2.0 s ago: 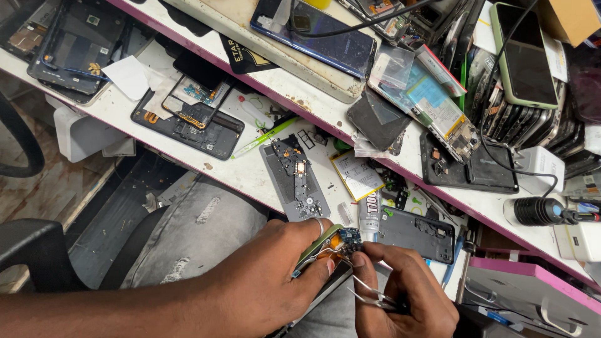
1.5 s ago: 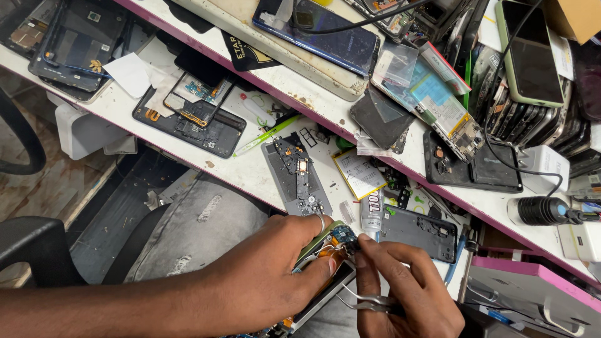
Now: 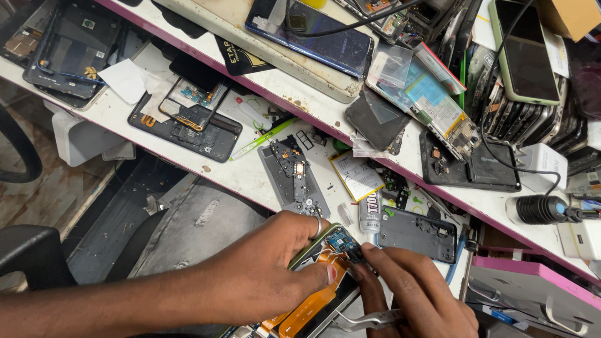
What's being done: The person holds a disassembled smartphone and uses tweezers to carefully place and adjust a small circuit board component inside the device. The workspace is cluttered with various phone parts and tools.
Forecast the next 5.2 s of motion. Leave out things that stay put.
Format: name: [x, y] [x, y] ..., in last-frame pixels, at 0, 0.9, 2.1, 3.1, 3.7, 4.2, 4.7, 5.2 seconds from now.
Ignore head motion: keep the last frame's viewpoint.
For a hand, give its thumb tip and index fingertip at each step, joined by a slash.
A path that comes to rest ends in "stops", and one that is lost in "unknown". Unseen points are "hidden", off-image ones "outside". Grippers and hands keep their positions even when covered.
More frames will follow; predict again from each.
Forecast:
small blue circuit board: [346, 245] [351, 248] [383, 263] [382, 239] [385, 241] [391, 246] [397, 247] [388, 247]
curved metal tweezers: [371, 320] [380, 313] [407, 307] [411, 248] [415, 248] [423, 262] [429, 262] [420, 260]
left hand: [337, 274]/[351, 264] [340, 269]/[351, 272] [339, 263]/[340, 267] [338, 267]/[361, 246] [333, 264]/[352, 240] [334, 256]/[352, 230] stops
right hand: [358, 271]/[367, 247] [362, 264]/[375, 245] [374, 272]/[381, 262] [391, 254]/[382, 255] [393, 255]/[385, 256] [391, 264]/[387, 264] [397, 264]/[390, 262] [388, 264]/[383, 266]

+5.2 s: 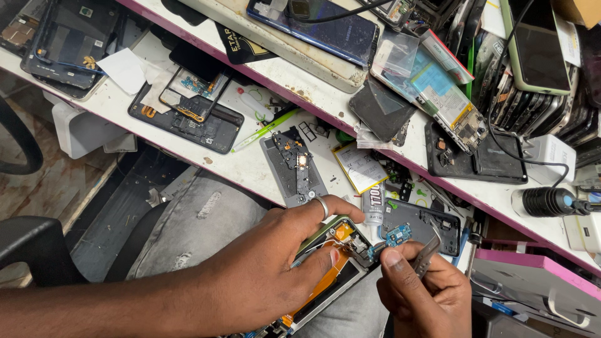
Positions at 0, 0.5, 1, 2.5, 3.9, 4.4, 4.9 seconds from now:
opened green smartphone: [310, 293] [310, 293] [306, 293] [307, 295] [303, 302] stops
small blue circuit board: [393, 239] [394, 238] [387, 238] [389, 239] [374, 245] [363, 249] [363, 252]
curved metal tweezers: [425, 253] [426, 259] [422, 259] [420, 249] [413, 267] [402, 278] [394, 292]
left hand: [339, 251]/[359, 227] [339, 255]/[360, 227] [342, 250]/[359, 225] [352, 244]/[360, 244] [350, 258]/[363, 242] [346, 266]/[363, 243] [350, 266]/[368, 250]
right hand: [392, 257]/[387, 259] [392, 253]/[388, 255] [384, 256]/[382, 259] [386, 255]/[388, 254] [378, 260]/[389, 219] [374, 262]/[382, 241] [376, 260]/[383, 237]

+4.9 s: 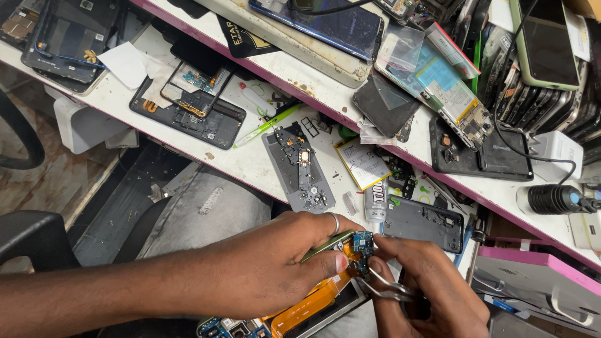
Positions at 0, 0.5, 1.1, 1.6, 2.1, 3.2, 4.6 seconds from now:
opened green smartphone: [302, 302] [300, 303] [302, 303] [304, 298] [307, 298] [325, 296] [336, 294]
curved metal tweezers: [394, 290] [397, 292] [387, 290] [387, 289] [386, 291] [413, 284] [435, 290]
left hand: [349, 263]/[368, 248] [349, 264]/[371, 249] [351, 263]/[368, 241] [354, 259]/[371, 244] [346, 261]/[367, 243] [359, 255]/[372, 264] [361, 256]/[385, 257]
right hand: [376, 258]/[383, 235] [377, 261]/[384, 238] [376, 259]/[374, 235] [376, 266]/[373, 236] [380, 272]/[369, 244] [378, 270]/[384, 262] [384, 272]/[405, 256]

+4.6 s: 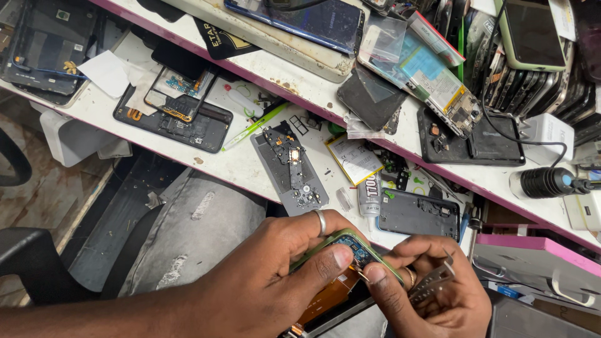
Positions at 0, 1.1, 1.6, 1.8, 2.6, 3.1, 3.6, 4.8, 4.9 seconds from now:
opened green smartphone: [331, 293] [332, 293] [323, 281] [317, 278] [326, 276] [324, 277] stops
small blue circuit board: [358, 253] [358, 240] [349, 222] [342, 220] [344, 221] [342, 221] [344, 222] stops
curved metal tweezers: [430, 284] [433, 288] [409, 253] [401, 270] [365, 267] [362, 268] [362, 269] [373, 280] [401, 270]
left hand: [350, 255]/[376, 255] [344, 233]/[365, 243] [331, 223]/[353, 223] [327, 221]/[348, 223] [321, 218]/[341, 225] [320, 214]/[341, 224] [323, 223]/[345, 230] stops
right hand: [379, 269]/[399, 251] [388, 271]/[401, 250] [426, 265]/[439, 262] [395, 274]/[410, 260] [351, 272]/[369, 257] [348, 269]/[366, 256] [351, 271]/[368, 260] [363, 280]/[387, 275] [396, 270]/[416, 262]

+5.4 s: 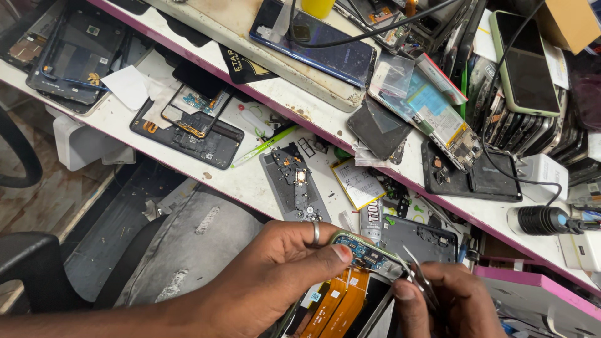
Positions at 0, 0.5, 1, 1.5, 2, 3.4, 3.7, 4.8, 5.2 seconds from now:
small blue circuit board: [362, 253] [368, 263] [355, 241] [359, 245] [360, 244] [361, 243] [362, 243] [365, 249] [364, 248]
curved metal tweezers: [421, 280] [417, 288] [404, 280] [397, 282] [397, 282] [403, 279] [401, 280] [403, 287] [397, 288]
left hand: [346, 255]/[367, 265] [353, 262]/[377, 274] [335, 238]/[358, 248] [340, 242]/[361, 255] [341, 239]/[360, 250] [337, 238]/[359, 249] [338, 239]/[359, 250] [348, 249]/[373, 257] [348, 251]/[371, 258]
right hand: [404, 276]/[425, 272] [388, 281]/[405, 263] [405, 290]/[421, 281] [403, 286]/[416, 281] [402, 287]/[414, 282] [411, 285]/[422, 281] [409, 287]/[420, 283] [399, 292]/[423, 290] [399, 293]/[414, 294]

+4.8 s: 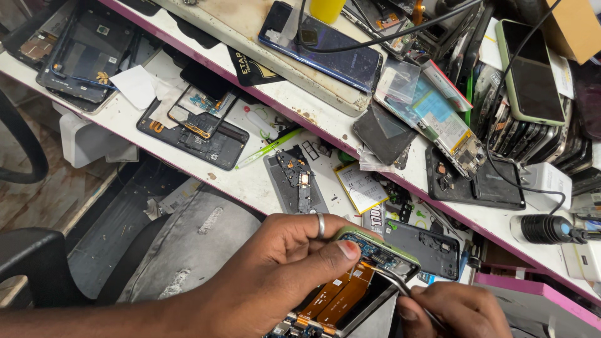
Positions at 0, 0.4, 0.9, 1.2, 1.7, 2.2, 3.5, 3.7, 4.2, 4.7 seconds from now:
opened green smartphone: [345, 289] [344, 289] [344, 288] [340, 288] [341, 289] [341, 293] [339, 297] [341, 299] stops
small blue circuit board: [370, 251] [369, 249] [369, 247] [364, 243] [364, 245] [363, 250] [360, 260] [362, 262] [363, 268] [363, 271]
curved metal tweezers: [406, 290] [399, 291] [394, 289] [390, 287] [419, 296] [401, 285] [389, 286] [387, 283] [380, 283] [380, 287]
left hand: [354, 251]/[377, 259] [353, 252]/[375, 260] [352, 249]/[377, 261] [349, 242]/[367, 261] [348, 241]/[365, 261] [349, 248]/[370, 264] [348, 259]/[368, 270] [352, 266]/[366, 277] [356, 264]/[370, 278] [356, 264]/[371, 286]
right hand: [401, 294]/[426, 293] [401, 296]/[416, 297] [395, 297]/[411, 299] [392, 296]/[410, 298] [416, 305]/[438, 305] [408, 292]/[421, 289] [394, 297]/[410, 290] [393, 298]/[407, 290] [387, 292]/[400, 289] [390, 302]/[400, 290]

